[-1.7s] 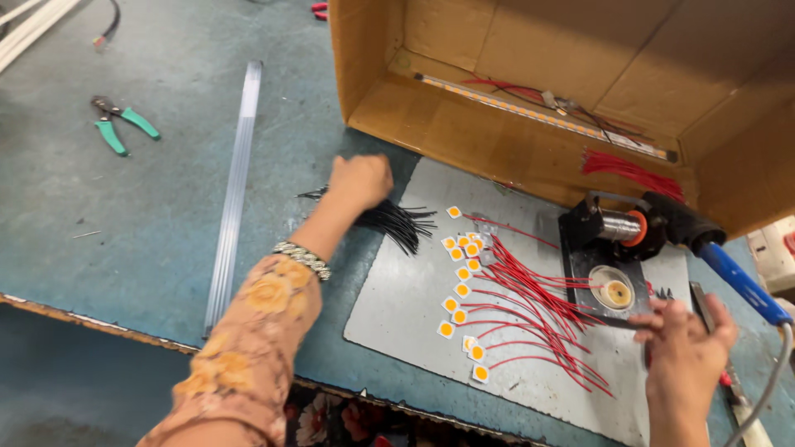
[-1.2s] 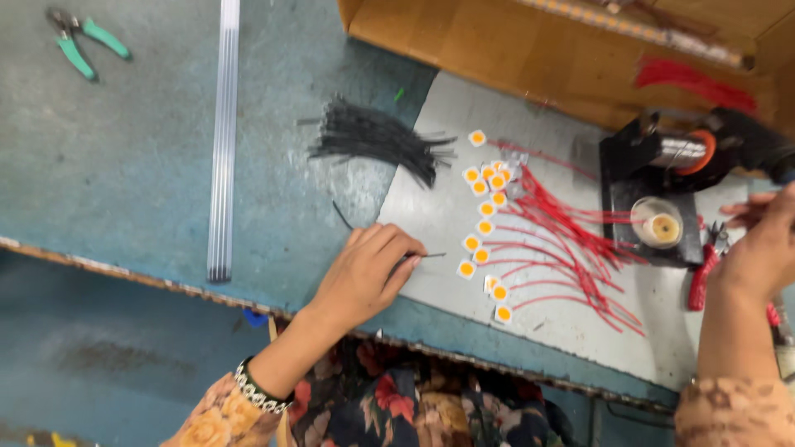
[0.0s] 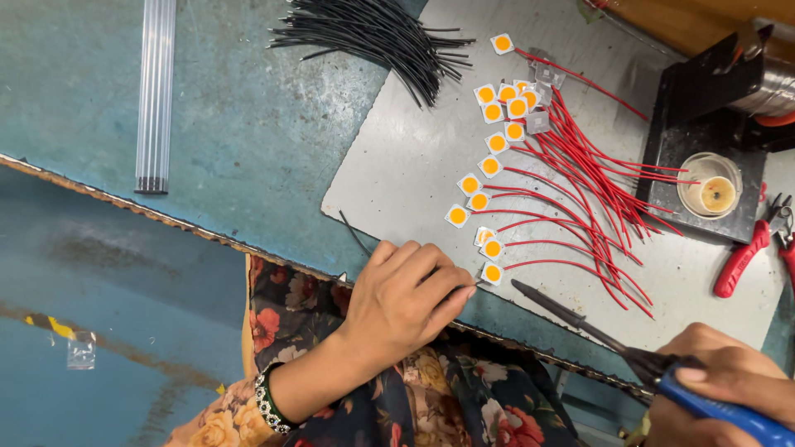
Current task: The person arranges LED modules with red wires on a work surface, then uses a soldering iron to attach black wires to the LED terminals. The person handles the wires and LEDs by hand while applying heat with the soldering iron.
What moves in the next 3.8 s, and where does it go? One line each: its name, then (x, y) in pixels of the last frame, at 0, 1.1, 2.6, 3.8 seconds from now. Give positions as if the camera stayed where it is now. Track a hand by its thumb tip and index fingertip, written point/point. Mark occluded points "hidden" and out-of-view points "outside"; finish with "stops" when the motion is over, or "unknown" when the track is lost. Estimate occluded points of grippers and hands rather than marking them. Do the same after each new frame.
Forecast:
blue-handled soldering iron: (671, 376) (610, 367) (602, 380) (711, 398)
right hand: (685, 356)/(675, 359) (607, 380)/(625, 355) (609, 420)/(608, 372) (666, 392)/(671, 351)

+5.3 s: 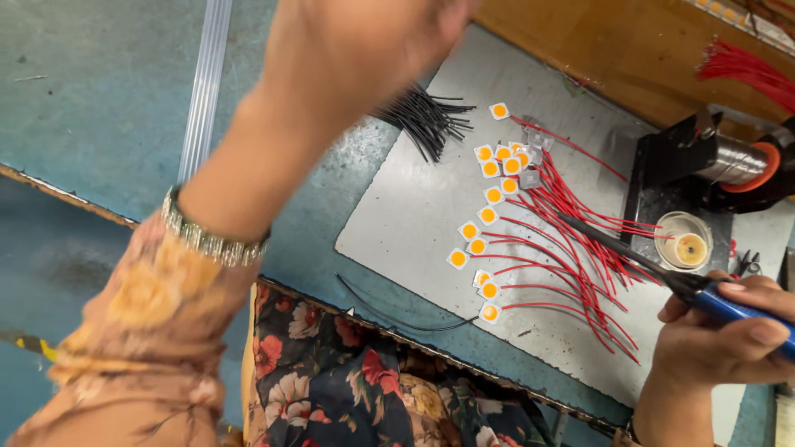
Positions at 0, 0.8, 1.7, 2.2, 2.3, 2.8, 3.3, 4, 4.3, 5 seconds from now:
blue-handled soldering iron: (702, 293) (663, 309) (655, 311) (669, 304) (672, 307) (657, 306) (660, 296) (666, 304) (671, 308) (672, 308)
short black wire: hidden (388, 266) (392, 253) (404, 276) (415, 284) (397, 271) (407, 264) (405, 263) (424, 265) (431, 261)
LED module with red wire: (483, 279) (483, 279) (483, 279) (483, 279) (483, 279) (483, 279) (483, 279) (483, 279) (483, 279) (498, 257)
left hand: (441, 51)/(450, 17) (435, 294)/(440, 281) (443, 269)/(444, 257) (456, 280)/(445, 261) (459, 293)/(446, 269) (420, 272)/(419, 267) (449, 278)/(450, 271) (451, 279)/(465, 263) (475, 284)/(472, 273) (490, 286)/(486, 277)
right hand: (768, 336)/(724, 300) (726, 347)/(715, 308) (709, 346)/(696, 300) (735, 337)/(702, 298) (735, 344)/(704, 306) (721, 338)/(683, 305) (720, 336)/(688, 292) (727, 341)/(693, 299) stops

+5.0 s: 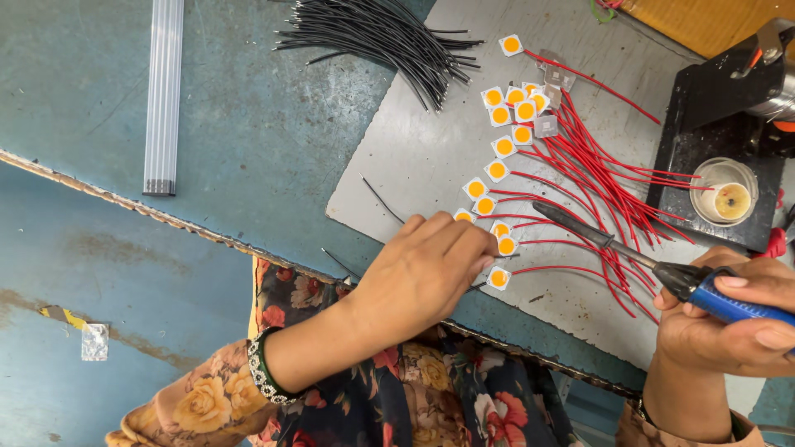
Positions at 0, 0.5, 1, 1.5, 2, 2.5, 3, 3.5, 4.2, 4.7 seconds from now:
blue-handled soldering iron: (702, 288) (728, 284) (762, 275) (762, 277) (663, 321) (632, 334) (625, 330) (606, 327) (621, 336) (617, 335)
short black wire: (425, 236) (442, 224) (446, 222) (440, 231) (411, 244) (404, 247) stops
LED module with red wire: (501, 231) (496, 226) (492, 220) (487, 214) (464, 211) stops
left hand: (489, 263)/(486, 253) (511, 248)/(507, 238) (501, 244)/(502, 228) (487, 257)/(488, 244) (472, 271)/(470, 259) (467, 269)/(463, 258) (469, 269)/(463, 256) (469, 266)/(460, 257) stops
right hand: (772, 326)/(731, 282) outside/(749, 285) outside/(765, 273) outside/(767, 272) (735, 353)/(709, 300) (647, 367)/(646, 325) (645, 370)/(640, 323) (623, 351)/(615, 316) (636, 367)/(631, 325) (644, 376)/(619, 331)

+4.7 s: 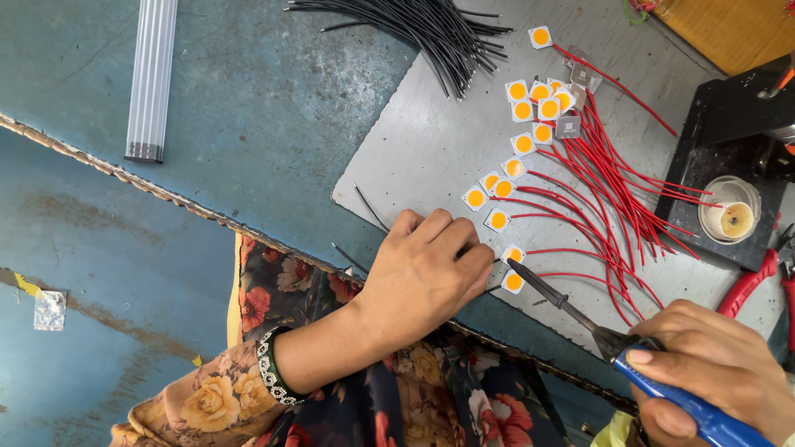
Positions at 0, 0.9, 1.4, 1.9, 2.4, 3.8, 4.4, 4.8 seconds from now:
blue-handled soldering iron: (627, 355) (767, 383) (773, 376) (729, 363) (694, 351) (639, 308) (653, 308) (631, 306)
short black wire: (419, 252) (426, 272) stops
left hand: (483, 278)/(476, 265) (436, 57)/(437, 59) (458, 150)/(474, 141) (483, 241)/(469, 230) (486, 244)/(488, 232) (478, 242)/(475, 228) (480, 234)/(469, 226) (481, 237)/(471, 225)
right hand: (651, 398)/(631, 352) (732, 360)/(763, 347) (744, 374)/(766, 358) (726, 376)/(732, 355) (713, 370)/(709, 342) (677, 322)/(660, 298) (671, 307)/(668, 293) (640, 315)/(648, 295)

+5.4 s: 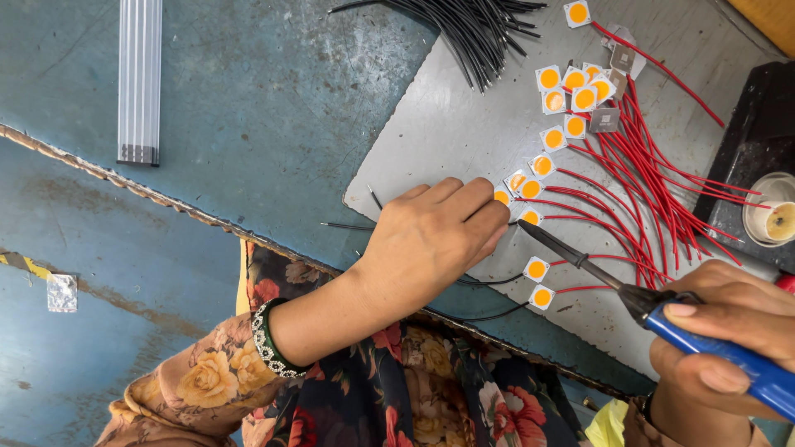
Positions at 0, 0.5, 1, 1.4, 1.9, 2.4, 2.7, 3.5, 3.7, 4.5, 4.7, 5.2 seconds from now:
blue-handled soldering iron: (657, 312) (648, 309) (664, 309) (638, 301) (627, 309) (664, 313) (707, 313) (749, 300) (746, 303) (734, 304) (736, 294) (689, 300)
short black wire: (420, 231) (419, 230) (418, 227) (417, 227) (416, 226) (415, 225) (413, 242) (421, 286) stops
short black wire: hidden hidden hidden hidden hidden hidden hidden hidden hidden (389, 203) (384, 187) (389, 204)
LED module with red wire: (529, 219) (529, 219) (529, 219) (529, 219) (529, 219) (529, 219) (523, 239) (524, 269) stops
left hand: (497, 235)/(493, 219) (492, 239)/(490, 221) (487, 240)/(493, 217) (488, 240)/(495, 217) (488, 240)/(492, 218) (488, 238)/(490, 218) (485, 261)/(488, 248) (454, 49)/(454, 54) (453, 50)/(454, 59) (450, 226)/(462, 215) (458, 205)/(462, 192) (461, 229)/(472, 216)
right hand: (660, 332)/(673, 306) (677, 326)/(666, 297) (702, 313)/(692, 289) (677, 335)/(663, 291) (648, 353)/(640, 300) (706, 329)/(688, 303) (738, 320)/(763, 321) outside/(780, 297) outside/(781, 294) outside/(762, 301) outside/(746, 304) (768, 363)/(727, 290)

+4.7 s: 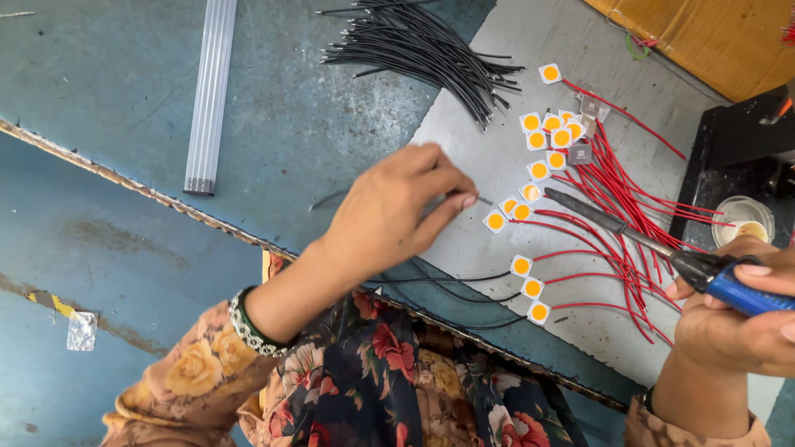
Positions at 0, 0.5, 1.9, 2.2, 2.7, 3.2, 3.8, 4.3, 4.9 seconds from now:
blue-handled soldering iron: (718, 277) (676, 283) (609, 270) (608, 268) (595, 275) (602, 280) (565, 273) (716, 289) (744, 311)
short black wire: (400, 190) (404, 205) (402, 203) (401, 203) (401, 203) (401, 203) (400, 206) (398, 204) (402, 263)
LED module with red wire: (496, 221) (496, 221) (496, 221) (496, 221) (496, 221) (496, 221) (496, 221) (497, 214) (503, 263)
left hand: (465, 204)/(468, 192) (468, 226)/(477, 214) (469, 220)/(472, 211) (469, 219)/(470, 212) (469, 223)/(467, 211) (467, 222)/(463, 211) (465, 222)/(460, 215) (464, 221)/(461, 212) (468, 249)/(467, 231)
right hand: outside/(730, 287) (747, 331)/(710, 275) (645, 285)/(640, 251) (650, 285)/(644, 250) (614, 291)/(616, 256) (620, 302)/(617, 272) (576, 288)/(591, 259) (780, 325)/(742, 294) (774, 334)/(787, 306)

